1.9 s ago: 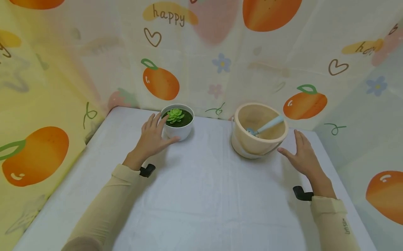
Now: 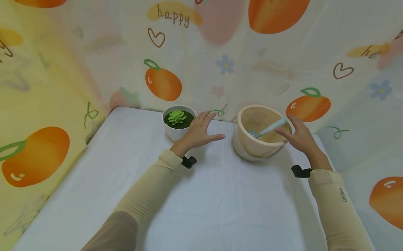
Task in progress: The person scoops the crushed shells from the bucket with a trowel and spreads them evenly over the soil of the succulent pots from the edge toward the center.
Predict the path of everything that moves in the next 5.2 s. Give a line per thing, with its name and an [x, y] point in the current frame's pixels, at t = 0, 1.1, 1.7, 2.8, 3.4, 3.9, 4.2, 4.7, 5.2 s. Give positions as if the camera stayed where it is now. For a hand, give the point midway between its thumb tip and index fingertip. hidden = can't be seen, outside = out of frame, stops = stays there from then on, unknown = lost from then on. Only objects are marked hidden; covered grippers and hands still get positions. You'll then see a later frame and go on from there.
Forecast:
light blue trowel: [266, 130] [266, 130] [267, 130] [265, 123] [262, 125] [259, 123] stops
left hand: [216, 125] [238, 124] [242, 124] stops
right hand: [278, 122] [276, 122] [276, 121] [264, 117] [259, 118] [258, 114] [256, 114] [254, 116] [257, 114]

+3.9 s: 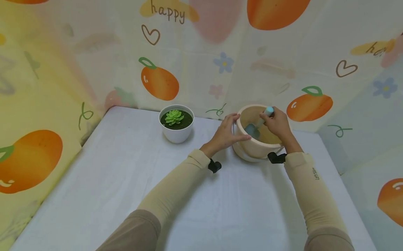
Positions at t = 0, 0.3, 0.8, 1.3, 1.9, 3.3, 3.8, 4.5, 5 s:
light blue trowel: [259, 123] [258, 123] [256, 123] [258, 123] [260, 123] [266, 123] [272, 121] [281, 120] [281, 120]
scoop of crushed shells: hidden hidden hidden hidden hidden [251, 132] [253, 127] [260, 123] [259, 123]
right hand: [258, 114] [256, 114] [253, 116] [257, 114] [260, 112] [271, 110] [282, 108] [295, 108] [296, 109]

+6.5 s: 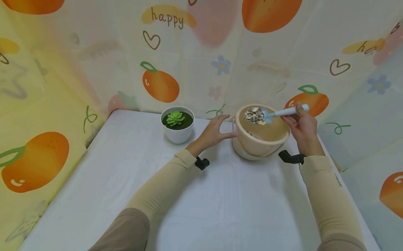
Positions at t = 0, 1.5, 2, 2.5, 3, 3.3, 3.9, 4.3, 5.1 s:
light blue trowel: [276, 114] [252, 110] [245, 109] [234, 108] [224, 108] [220, 108] [212, 104] [204, 105] [197, 107]
scoop of crushed shells: [255, 116] [232, 112] [225, 111] [214, 109] [205, 110] [201, 109] [192, 107] [185, 108] [179, 112]
left hand: [229, 124] [211, 118] [206, 115] [196, 113] [184, 111] [178, 111] [171, 112] [169, 114] [167, 119]
right hand: [293, 103] [268, 100] [260, 99] [249, 97] [238, 98] [235, 97] [226, 94] [219, 94] [210, 98]

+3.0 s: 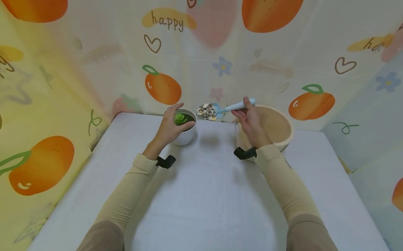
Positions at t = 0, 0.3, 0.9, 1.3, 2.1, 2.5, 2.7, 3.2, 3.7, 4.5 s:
light blue trowel: [226, 109] [222, 109] [213, 106] [206, 107] [198, 109] [195, 111] [194, 111] [194, 109] [192, 110] [188, 111]
scoop of crushed shells: [207, 112] [203, 111] [194, 108] [187, 110] [180, 114] [177, 116] [177, 115] [176, 116] [175, 117] [172, 118]
left hand: [185, 113] [179, 113] [173, 114] [171, 116] [169, 121] stops
right hand: [240, 99] [236, 98] [228, 95] [220, 95] [211, 99] [206, 99] [205, 99] [202, 98] [201, 99] [195, 99]

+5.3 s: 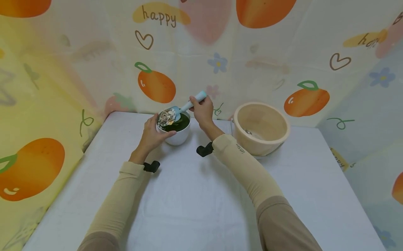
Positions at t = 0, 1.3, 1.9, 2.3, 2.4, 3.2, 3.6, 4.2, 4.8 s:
right hand: [189, 98] [189, 100] [188, 100] [187, 99] [187, 99] [188, 99] [187, 101] [187, 101] [182, 102]

